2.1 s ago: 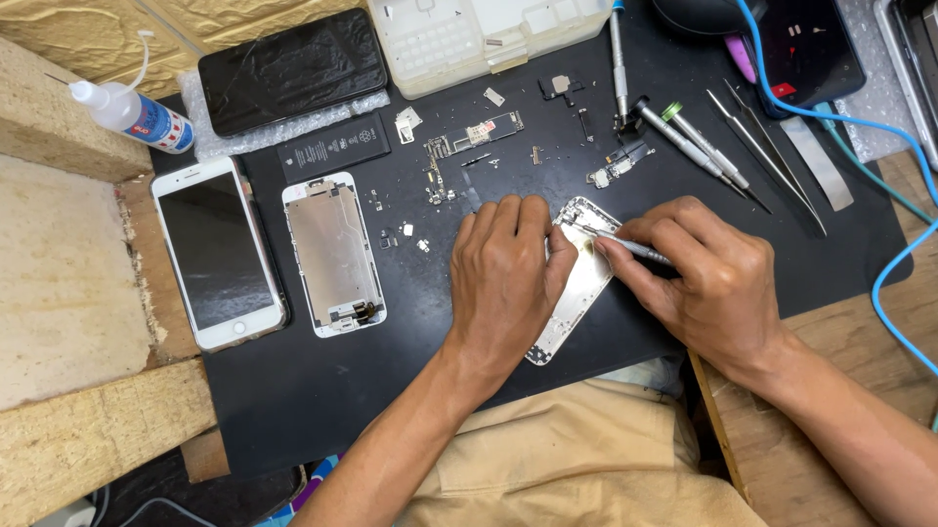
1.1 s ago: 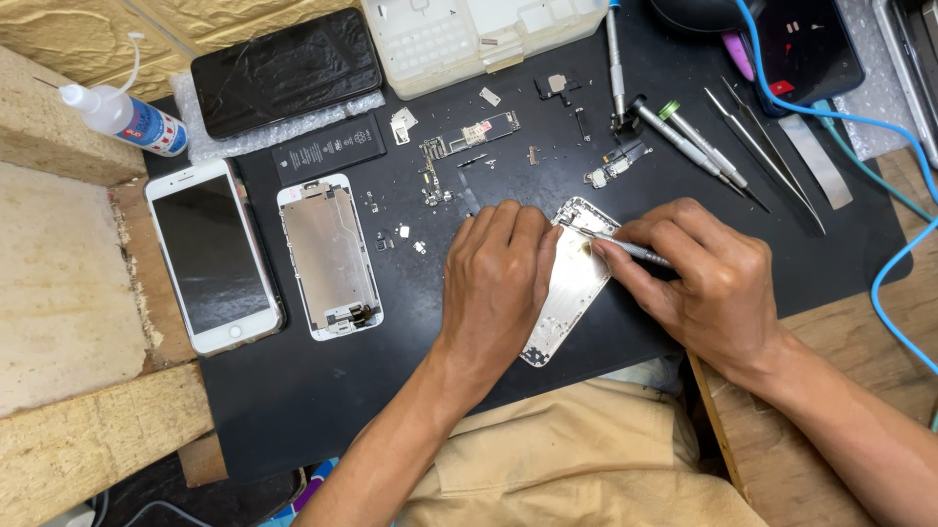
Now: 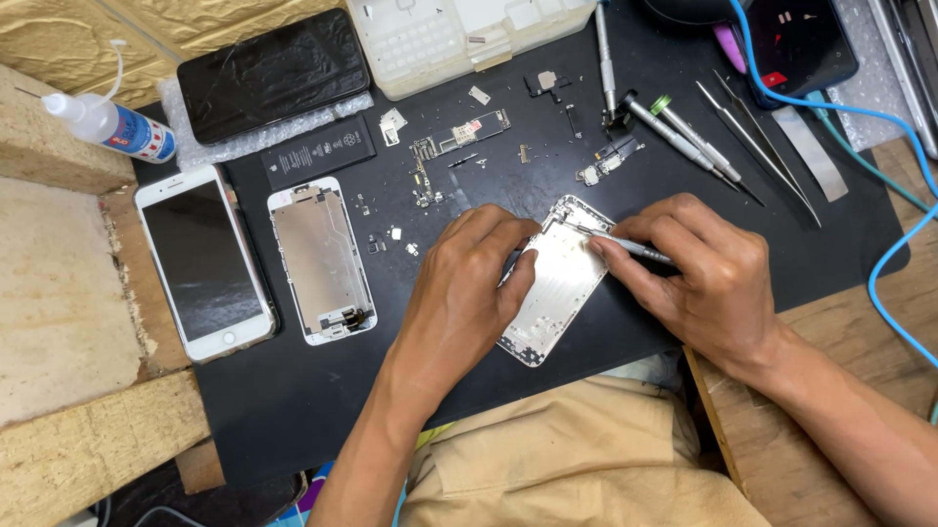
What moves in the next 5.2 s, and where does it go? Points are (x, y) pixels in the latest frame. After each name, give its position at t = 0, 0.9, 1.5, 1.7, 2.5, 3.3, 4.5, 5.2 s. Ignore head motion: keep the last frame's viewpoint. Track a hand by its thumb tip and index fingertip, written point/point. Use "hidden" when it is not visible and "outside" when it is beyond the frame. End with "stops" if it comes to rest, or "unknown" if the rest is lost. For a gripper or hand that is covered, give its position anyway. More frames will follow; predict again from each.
silver precision screwdriver: (627, 244) (626, 245) (632, 255) stops
left hand: (529, 252)/(539, 231) (526, 246)/(545, 235) (533, 248)/(546, 229) (535, 246)/(546, 230) (533, 248)/(546, 228) (557, 264)/(550, 230) (546, 248)/(545, 231) (548, 251)/(546, 233)
right hand: (596, 235)/(624, 243) (591, 236)/(622, 240) (598, 256)/(628, 252) (599, 255)/(627, 253) (604, 254)/(629, 255) (593, 263)/(615, 257) (591, 261)/(609, 256) (591, 259)/(608, 252)

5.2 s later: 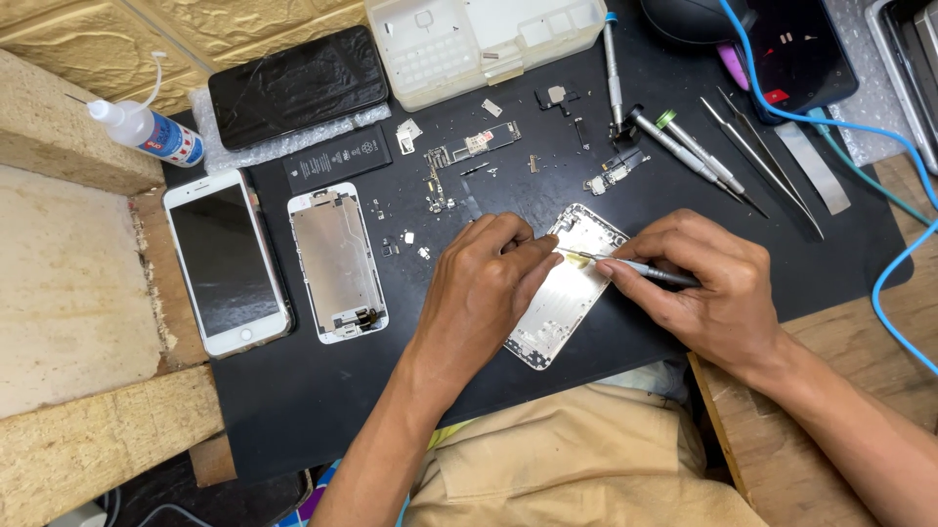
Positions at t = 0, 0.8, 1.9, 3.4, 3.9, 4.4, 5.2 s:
silver precision screwdriver: (633, 266) (644, 271) (643, 251) (626, 254) (616, 251) (616, 245) (623, 239)
right hand: (597, 265)/(614, 258) (612, 273)/(629, 266) (607, 245)/(625, 244) (603, 250)/(623, 245) (594, 252)/(616, 246) (603, 236)/(616, 242) (603, 234)/(618, 239)

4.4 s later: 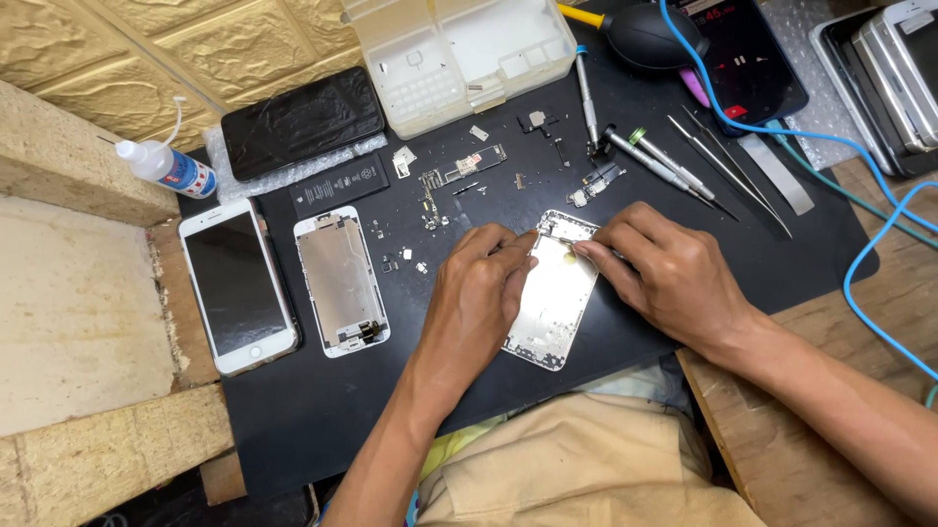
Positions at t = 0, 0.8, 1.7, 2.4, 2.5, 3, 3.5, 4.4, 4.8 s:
silver precision screwdriver: (598, 249) (604, 243) (608, 247) (607, 251) (608, 250) (614, 257) (598, 268) stops
right hand: (585, 241)/(597, 246) (585, 239)/(600, 243) (578, 241)/(598, 243) (582, 248)/(592, 244) (582, 249)/(591, 243) (587, 254)/(594, 249) (577, 265)/(584, 265) stops

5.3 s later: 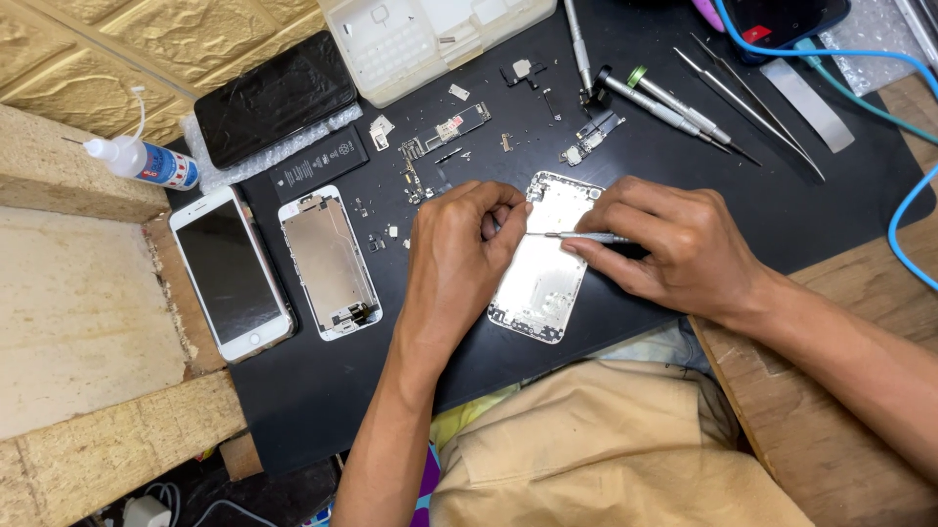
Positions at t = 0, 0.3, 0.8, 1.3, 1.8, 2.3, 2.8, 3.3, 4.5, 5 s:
silver precision screwdriver: (592, 236) (601, 230) (597, 228) (598, 229) (600, 237) (591, 237) (589, 238) (577, 241) (577, 243) (569, 240)
left hand: (521, 211)/(523, 211) (522, 212)/(524, 212) (520, 214)/(524, 212) (519, 213)/(525, 213) (520, 212)/(525, 210) (519, 210)/(525, 211) (521, 210)/(525, 212) (518, 211)/(526, 210) (499, 280)/(501, 262) (487, 287)/(497, 288)
right hand: (566, 234)/(578, 234) (577, 224)/(584, 230) (572, 218)/(578, 224) (573, 220)/(578, 224) (578, 230)/(582, 234) (569, 231)/(578, 232) (566, 233)/(574, 232) (563, 237)/(575, 238) (554, 246)/(577, 236) (549, 246)/(571, 234)

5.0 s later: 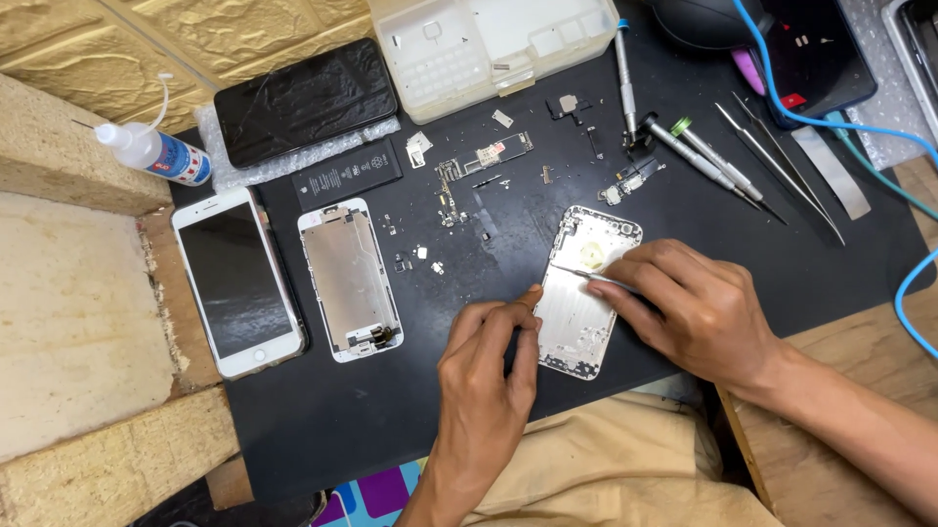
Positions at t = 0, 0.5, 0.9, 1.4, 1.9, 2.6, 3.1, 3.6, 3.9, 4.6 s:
silver precision screwdriver: (610, 281) (600, 279) (613, 280) (605, 278) (614, 277) (612, 276) (614, 276) (617, 277) (641, 269) (603, 230)
left hand: (526, 323)/(536, 325) (523, 324)/(534, 334) (524, 325)/(528, 341) (527, 324)/(527, 342) (527, 325)/(528, 341) (531, 324)/(525, 350) (533, 325)/(527, 351) (531, 325)/(527, 354) (536, 325)/(529, 341) (526, 327)/(525, 345)
right hand: (589, 285)/(612, 276) (588, 284)/(608, 274) (585, 289)/(619, 270) (592, 281)/(618, 279) (586, 285)/(617, 272) (591, 276)/(618, 272) (584, 277)/(618, 271) (583, 279)/(621, 272) (608, 282)/(631, 261) (582, 240)/(589, 223)

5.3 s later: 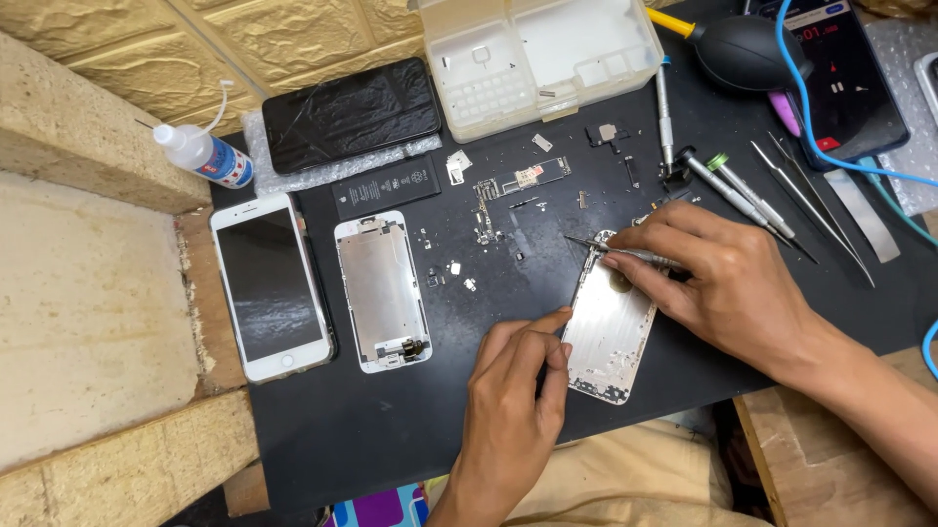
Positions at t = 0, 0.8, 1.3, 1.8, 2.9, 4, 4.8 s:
silver precision screwdriver: (632, 252) (636, 254) (633, 255) (675, 271) (667, 272) stops
silver phone back housing: (611, 318) (614, 315) (612, 317) (615, 312) (630, 309) (624, 322) (624, 319)
left hand: (559, 349)/(558, 368) (559, 350)/(558, 368) (560, 348)/(559, 367) (562, 345)/(561, 363) (582, 337)/(572, 362) (565, 347)/(564, 373) (572, 345)/(568, 371)
right hand: (611, 263)/(613, 246) (618, 264)/(623, 248) (614, 265)/(615, 248) (652, 282)/(661, 261) (649, 277)/(660, 265) (658, 281)/(667, 277) (643, 278)/(658, 267)

